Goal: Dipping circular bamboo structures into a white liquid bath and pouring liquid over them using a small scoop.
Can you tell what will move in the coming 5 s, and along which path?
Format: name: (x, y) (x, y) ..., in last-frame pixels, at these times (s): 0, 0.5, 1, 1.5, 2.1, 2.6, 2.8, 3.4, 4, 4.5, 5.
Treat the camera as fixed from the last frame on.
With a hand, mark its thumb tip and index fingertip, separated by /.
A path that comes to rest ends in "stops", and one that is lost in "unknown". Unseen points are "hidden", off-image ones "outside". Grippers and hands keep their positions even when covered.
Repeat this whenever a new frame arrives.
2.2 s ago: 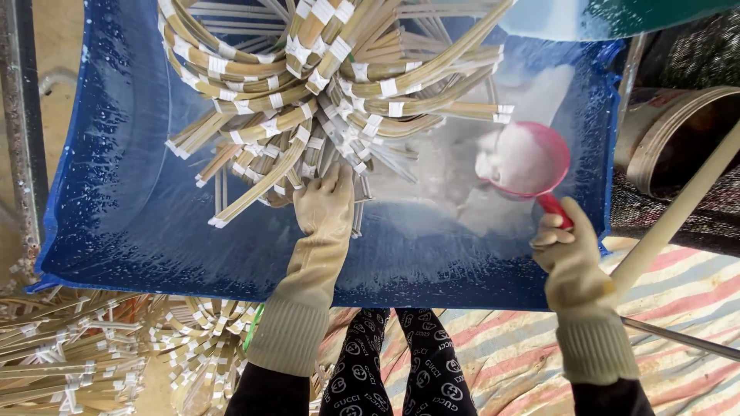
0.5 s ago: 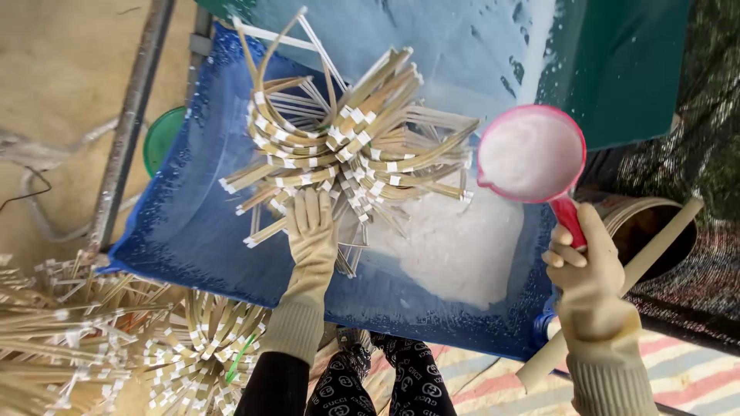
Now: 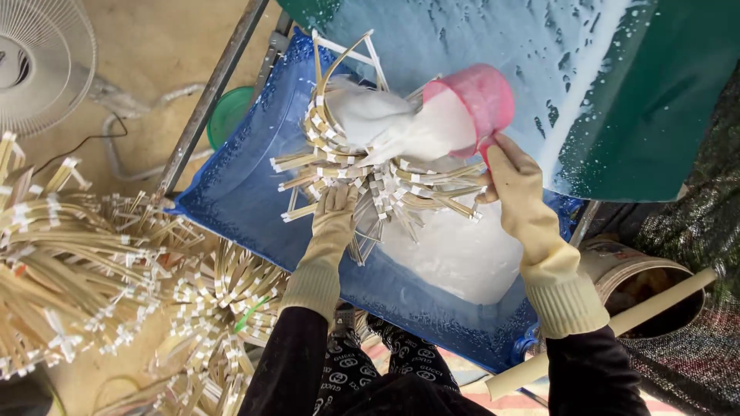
pink plastic scoop: (471, 111) (562, 173) (508, 280) (570, 197) (511, 116) (533, 259) (507, 270) (547, 172) (500, 272) (556, 213) (563, 225)
bundle of bamboo frames with dark green tie: (368, 162) (375, 166) (396, 170) (387, 169) (383, 167) (385, 166) (382, 167) (380, 164) (381, 162) (394, 154) (403, 145)
left hand: (355, 219)/(354, 186) (353, 225)/(354, 193) (376, 182)/(367, 141) (379, 174)/(378, 168) (377, 177)/(381, 163) (372, 194)/(380, 161) (380, 199)/(381, 159) (380, 193)/(379, 156) (380, 189)/(378, 156) (382, 176)/(381, 158) (387, 168)/(385, 152)
right hand: (492, 151)/(490, 136) (539, 227)/(549, 213) (495, 293)/(493, 293) (592, 253)/(575, 252) (525, 173)/(532, 160) (519, 273)/(522, 273) (498, 280)/(492, 281) (537, 228)/(551, 214) (492, 284)/(489, 285) (552, 266)/(552, 253) (553, 252)/(556, 248)

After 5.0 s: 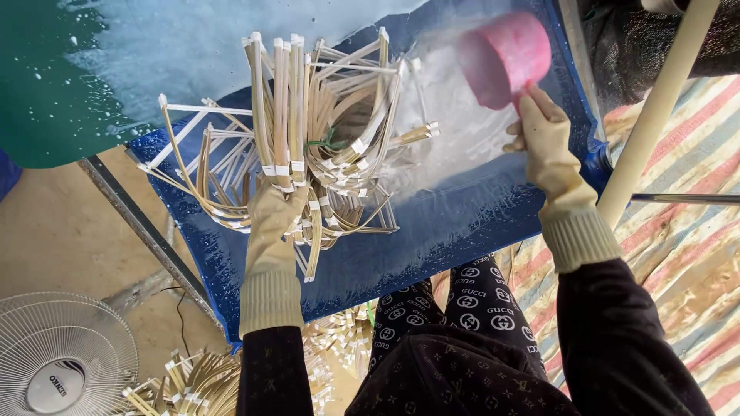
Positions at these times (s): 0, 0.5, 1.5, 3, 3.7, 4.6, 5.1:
pink plastic scoop: (505, 60) (503, 133) (440, 121) (506, 80) (493, 132) (264, 35) (499, 61)
bundle of bamboo frames with dark green tie: (298, 150) (315, 152) (316, 161) (322, 155) (308, 156) (309, 158) (317, 156)
left hand: (306, 182)/(293, 169) (319, 180)/(305, 178) (331, 186)/(318, 152) (330, 177)/(314, 153) (321, 171)/(299, 154) (326, 174)/(314, 150) (322, 174)/(315, 152)
right hand: (518, 97)/(522, 85) (545, 155)/(540, 171) (495, 180)/(490, 152) (540, 139)/(534, 117) (522, 146)/(521, 158) (317, 67)/(317, 54) (509, 96)/(508, 97)

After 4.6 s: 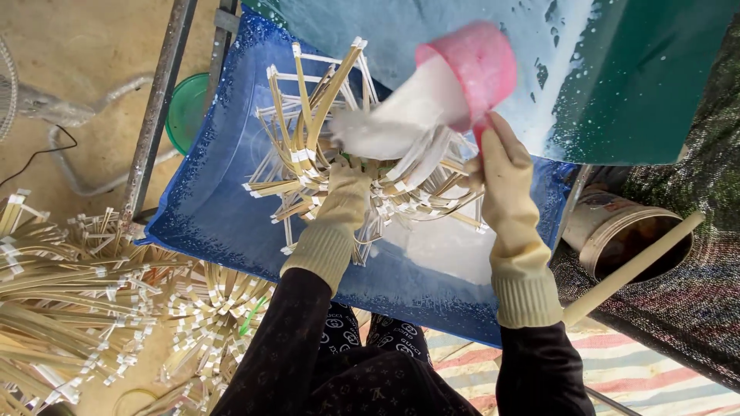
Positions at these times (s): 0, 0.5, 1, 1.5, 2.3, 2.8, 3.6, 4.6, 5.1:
pink plastic scoop: (468, 76) (541, 211) (499, 234) (554, 133) (365, 11) (541, 185) (527, 218) (375, 158) (339, 136)
bundle of bamboo frames with dark green tie: (361, 159) (369, 163) (369, 167) (370, 173) (371, 178) (378, 163) (378, 158) (349, 180) (347, 163)
left hand: (364, 182)/(369, 157) (361, 180)/(369, 159) (362, 174)/(367, 167) (366, 187)/(369, 165) (346, 185)/(345, 171) (374, 181)/(373, 171) (357, 194)/(346, 167) (323, 225)/(336, 199) (340, 193)/(346, 178)
right hand: (489, 135)/(484, 121) (531, 238)/(528, 237) (509, 262)/(504, 268) (597, 195)/(574, 214) (401, 79)/(405, 56) (546, 219)/(540, 214) (539, 255)/(530, 261) (417, 195)/(409, 207) (370, 174)/(370, 162)

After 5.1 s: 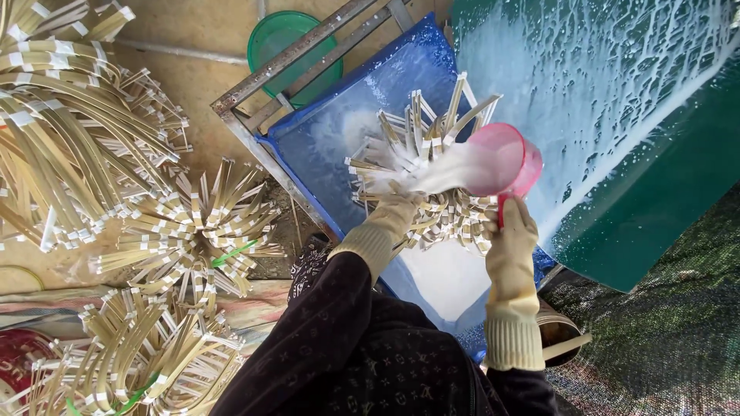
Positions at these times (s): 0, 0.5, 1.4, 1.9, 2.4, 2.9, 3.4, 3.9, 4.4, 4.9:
pink plastic scoop: (501, 163) (566, 233) (495, 296) (542, 305) (466, 230) (450, 221) (548, 313) (480, 295) (462, 279) (475, 281)
bundle of bamboo frames with dark green tie: (430, 179) (443, 190) (465, 189) (457, 181) (458, 182) (458, 176) (449, 185) (439, 178) (445, 176) (447, 174)
left hand: (410, 198)/(419, 190) (405, 206)/(411, 203) (408, 212)/(405, 199) (393, 205)/(401, 183) (365, 217)/(357, 209) (372, 218)/(369, 213) (379, 221)/(378, 209) (371, 217)/(372, 207) (380, 211)/(377, 212) (382, 206)/(376, 213)
right hand: (512, 201)/(506, 193) (564, 268)/(557, 262) (496, 322)/(491, 324) (550, 356)/(531, 369) (483, 276)/(476, 265) (452, 266)/(462, 252) (537, 343)/(533, 332) (467, 302)/(466, 303) (478, 315)/(469, 307) (481, 306)/(474, 304)

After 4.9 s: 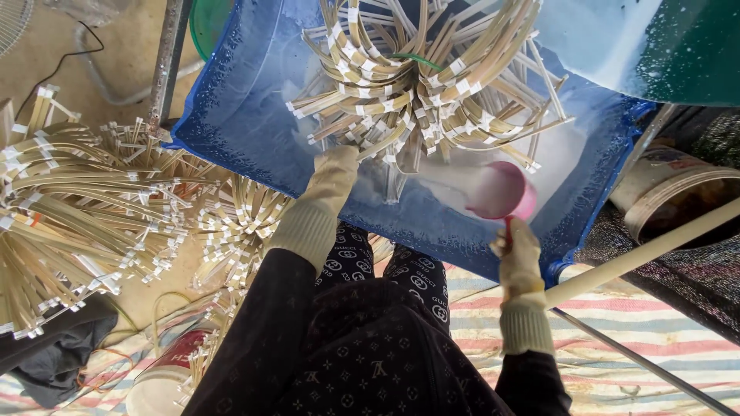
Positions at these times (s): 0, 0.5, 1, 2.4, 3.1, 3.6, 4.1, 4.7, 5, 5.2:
pink plastic scoop: (502, 192) (506, 196) (510, 213) outside (528, 214) (524, 199) (490, 152) (394, 19) (409, 1) outside
bundle of bamboo frames with dark green tie: (416, 75) (418, 84) (417, 76) (410, 100) (416, 94) (414, 88) (415, 90) (419, 97) (409, 95) (411, 96)
left hand: (354, 153)/(354, 162) (374, 172)/(343, 134) (380, 158)/(362, 124) (393, 153)/(383, 131) (368, 159)/(360, 137) (362, 166)/(358, 141) (370, 161)/(370, 139) (387, 144)/(380, 143) (382, 157)/(378, 135) (378, 159)/(375, 135)
right hand: (516, 220)/(509, 219) (517, 213)/(513, 223) (543, 266)/(532, 292) (390, 75)/(412, 44) (526, 227)/(523, 230) (533, 233)/(526, 246) unknown

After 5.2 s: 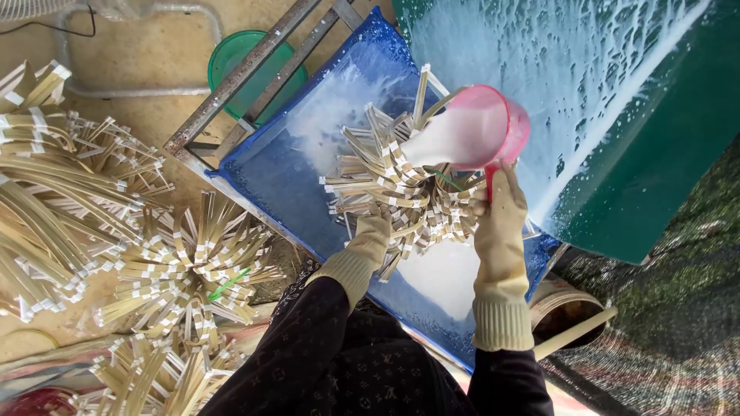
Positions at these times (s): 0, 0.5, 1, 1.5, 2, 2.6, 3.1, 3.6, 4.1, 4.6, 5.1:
pink plastic scoop: (486, 129) (558, 175) (507, 300) (486, 295) (482, 262) (530, 250) (561, 317) (498, 292) (489, 291) (523, 199) (553, 297)
bundle of bamboo frames with dark green tie: (422, 183) (428, 183) (433, 182) (434, 181) (444, 176) (452, 184) (452, 192) (436, 183) (437, 179) (419, 175) (433, 179)
left hand: (382, 224)/(383, 204) (378, 227)/(379, 203) (376, 233)/(374, 196) (377, 228)/(376, 195) (377, 221)/(378, 200) (391, 233)/(383, 231) (399, 246)/(425, 215) (379, 234)/(393, 202) (397, 211)/(382, 195) (395, 204)/(381, 192) (393, 216)/(394, 199)
right hand: (501, 174)/(499, 160) (545, 225)/(553, 210) (497, 310)/(497, 308) (494, 334)/(488, 347) (507, 315)/(492, 328) (527, 296)/(533, 281) (534, 349)/(544, 339) (485, 303)/(492, 305) (512, 340)/(500, 350) (520, 244)/(520, 230) (543, 319)/(544, 311)

